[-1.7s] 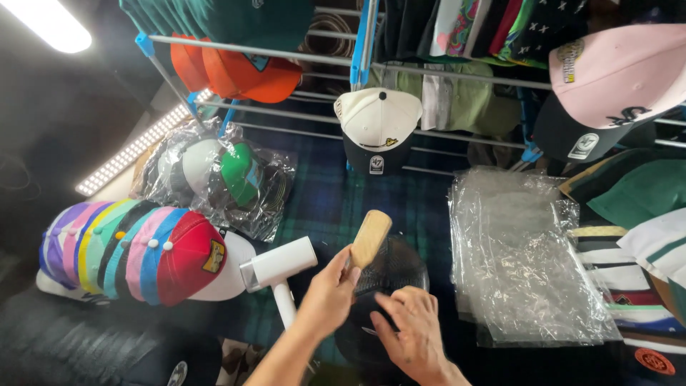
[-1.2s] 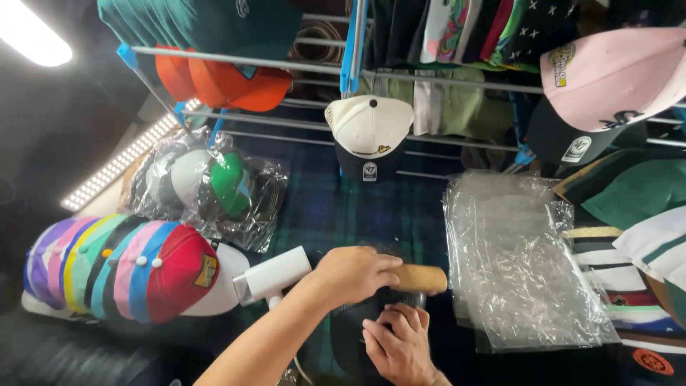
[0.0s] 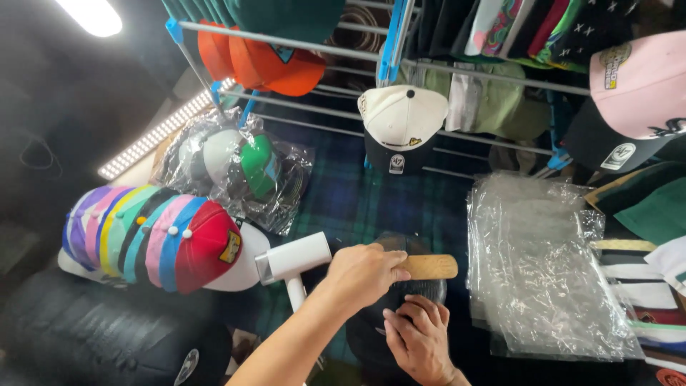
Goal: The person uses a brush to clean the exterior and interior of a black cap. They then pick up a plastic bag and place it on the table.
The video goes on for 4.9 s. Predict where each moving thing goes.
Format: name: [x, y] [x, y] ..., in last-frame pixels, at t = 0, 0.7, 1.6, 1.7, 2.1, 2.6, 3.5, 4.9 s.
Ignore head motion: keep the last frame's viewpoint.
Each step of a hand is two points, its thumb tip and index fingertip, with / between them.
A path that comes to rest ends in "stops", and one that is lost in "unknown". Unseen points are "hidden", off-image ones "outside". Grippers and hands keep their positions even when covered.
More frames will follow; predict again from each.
wooden brush: [427, 267] [347, 267] [362, 262] [356, 254] [410, 255] [393, 217] [385, 227] [341, 290]
left hand: [408, 271]/[404, 254] [334, 290]/[339, 286] [347, 286]/[338, 267] [342, 279]/[332, 262] [386, 268]/[382, 250] [367, 225]/[366, 223] [366, 230]/[356, 237] [333, 317]/[336, 323]
right hand: [388, 323]/[386, 313] [417, 286]/[414, 276] [426, 269]/[423, 250] [432, 272]/[434, 255] [396, 327]/[398, 311] [395, 323]/[398, 312] stops

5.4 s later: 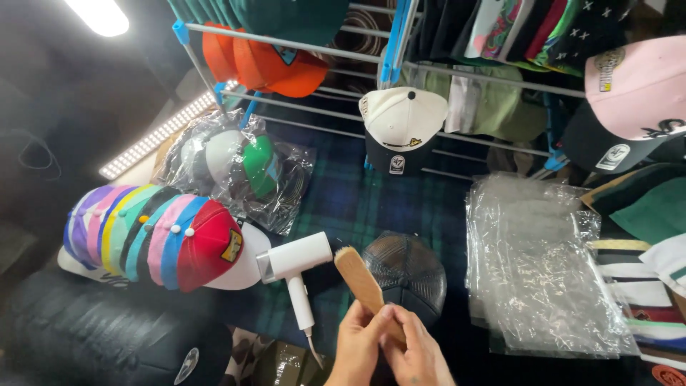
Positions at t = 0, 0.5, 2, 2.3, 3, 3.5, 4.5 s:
wooden brush: [363, 285] [443, 242] [353, 362] [393, 359] [470, 366] [475, 359] [457, 322]
black mesh cap: [405, 284] [405, 284] [405, 284] [393, 299] stops
left hand: [389, 309]/[386, 309] [413, 325]/[403, 295] [321, 326]/[348, 335] [339, 324]/[346, 334] [350, 329]/[354, 334] [350, 333]/[350, 340] [355, 335]/[353, 340]
right hand: [381, 338]/[389, 304] [459, 266]/[463, 258] outside/[380, 369] [421, 385]/[421, 375] outside outside [459, 350]/[460, 373]

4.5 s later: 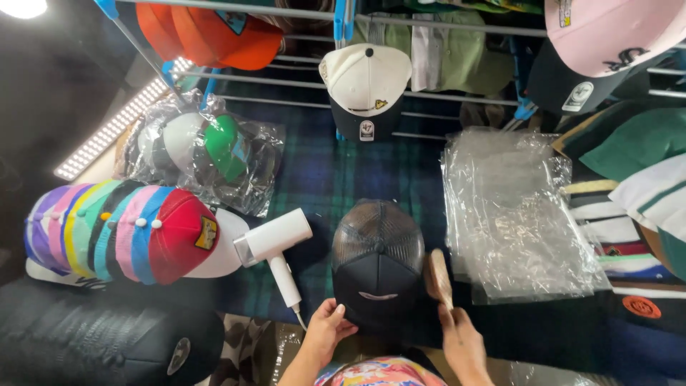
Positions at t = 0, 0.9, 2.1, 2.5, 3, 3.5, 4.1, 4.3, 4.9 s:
wooden brush: [438, 280] [434, 277] [433, 274] [433, 274] [444, 291] [435, 280] [380, 257] [360, 277] [369, 271]
black mesh cap: [378, 265] [377, 265] [398, 183] [362, 296] [368, 303] [365, 320] [360, 321] [358, 323] [368, 313]
wooden hat block: hidden hidden [400, 153] [393, 177] stops
left hand: [343, 306]/[341, 311] [324, 279]/[323, 266] [356, 179]/[349, 163] [297, 286]/[326, 284] [325, 305]/[327, 300] [318, 320]/[320, 316] [325, 325]/[326, 323] [328, 323]/[325, 323] [339, 322]/[334, 318]
right hand: [443, 307]/[446, 328] [440, 286]/[435, 271] [442, 176]/[442, 171] [426, 285]/[411, 272] [451, 318]/[467, 298] [454, 325]/[452, 291] [391, 286]/[400, 272] [381, 303]/[382, 289] [379, 309]/[386, 311]

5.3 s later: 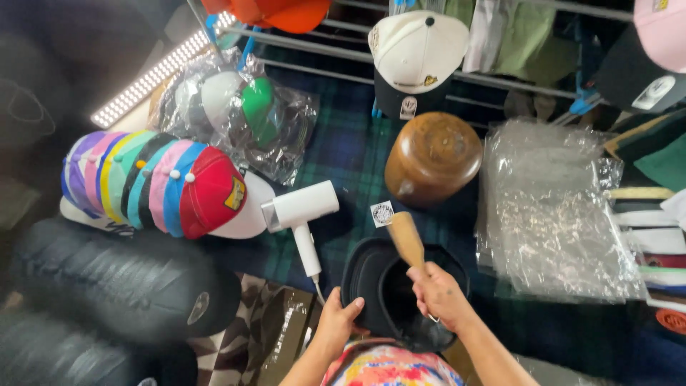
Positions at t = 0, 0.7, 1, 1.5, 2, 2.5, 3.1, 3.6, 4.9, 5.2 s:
wooden brush: [408, 243] [370, 289] [381, 281] [396, 303] [382, 210] stops
black mesh cap: [399, 294] [408, 288] [406, 292] [401, 289] [386, 275] [396, 253] stops
black and white square sticker: [382, 213] [382, 213] [382, 213] [382, 213] [464, 225] [578, 241] [602, 272] [635, 265] outside [567, 270]
clear plastic bag: [553, 211] [553, 211] [553, 211] [553, 211] [553, 211] [553, 211] [574, 214] [580, 225] [682, 241] [567, 251]
left hand: [362, 298]/[356, 292] [363, 304]/[358, 297] [358, 302]/[351, 295] [353, 288]/[348, 281] [341, 270]/[335, 262] [336, 250]/[328, 236] [520, 231]/[508, 204] [584, 237]/[564, 225] [486, 210]/[474, 179] [501, 229]/[474, 196]
right hand: [410, 269]/[420, 284] [392, 311]/[396, 315] [399, 305]/[413, 311] [413, 260]/[405, 248] [379, 201]/[374, 199] [579, 260]/[572, 244] [577, 280]/[573, 276] [608, 274]/[611, 276] outside [503, 292]/[532, 272]

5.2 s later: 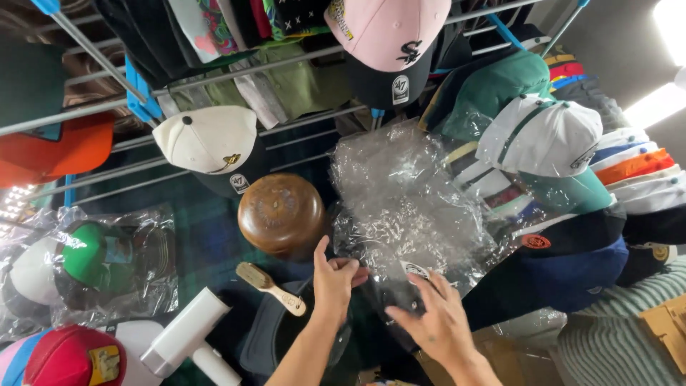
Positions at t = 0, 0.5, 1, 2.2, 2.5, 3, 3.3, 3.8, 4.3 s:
black and white square sticker: [416, 270] [420, 280] [448, 366] [400, 210] stops
clear plastic bag: [423, 241] [387, 275] [432, 294] [425, 261] [429, 287] [422, 254] [410, 214] [409, 207] [413, 195]
left hand: [353, 261]/[325, 238] [349, 317]/[312, 279] [389, 293]/[398, 299] [427, 339]/[428, 325] [349, 293]/[379, 272] [355, 276]/[360, 266] [339, 244]/[348, 253] [345, 250]/[332, 242] [363, 149]/[345, 133]
right hand: [391, 311]/[409, 275] [417, 295]/[416, 284] [452, 383]/[440, 378] [424, 363]/[424, 356] [556, 302]/[562, 263] [492, 256]/[477, 249] [485, 205]/[485, 214] [468, 249]/[467, 260] [421, 277]/[412, 279]

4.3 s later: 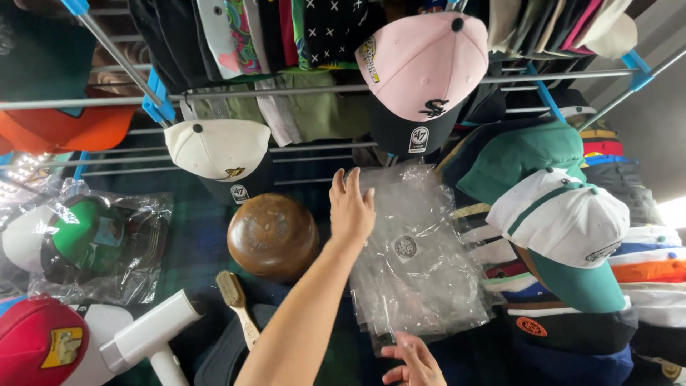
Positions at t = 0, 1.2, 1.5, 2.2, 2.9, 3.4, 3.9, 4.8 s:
wooden brush: [238, 306] [244, 330] [262, 329] [244, 370] [272, 333] [250, 361] outside [257, 346]
black mesh cap: [234, 348] outside [270, 384] [275, 377] [271, 376] [281, 376] [287, 377] [280, 384]
clear plastic bag: [413, 249] [347, 297] stops
left hand: [371, 190]/[356, 170] outside/[192, 379] outside outside outside outside stops
right hand: [403, 338]/[394, 335] [274, 359]/[273, 347] [272, 361]/[287, 346] outside [269, 368]/[277, 381] outside outside [261, 381]/outside

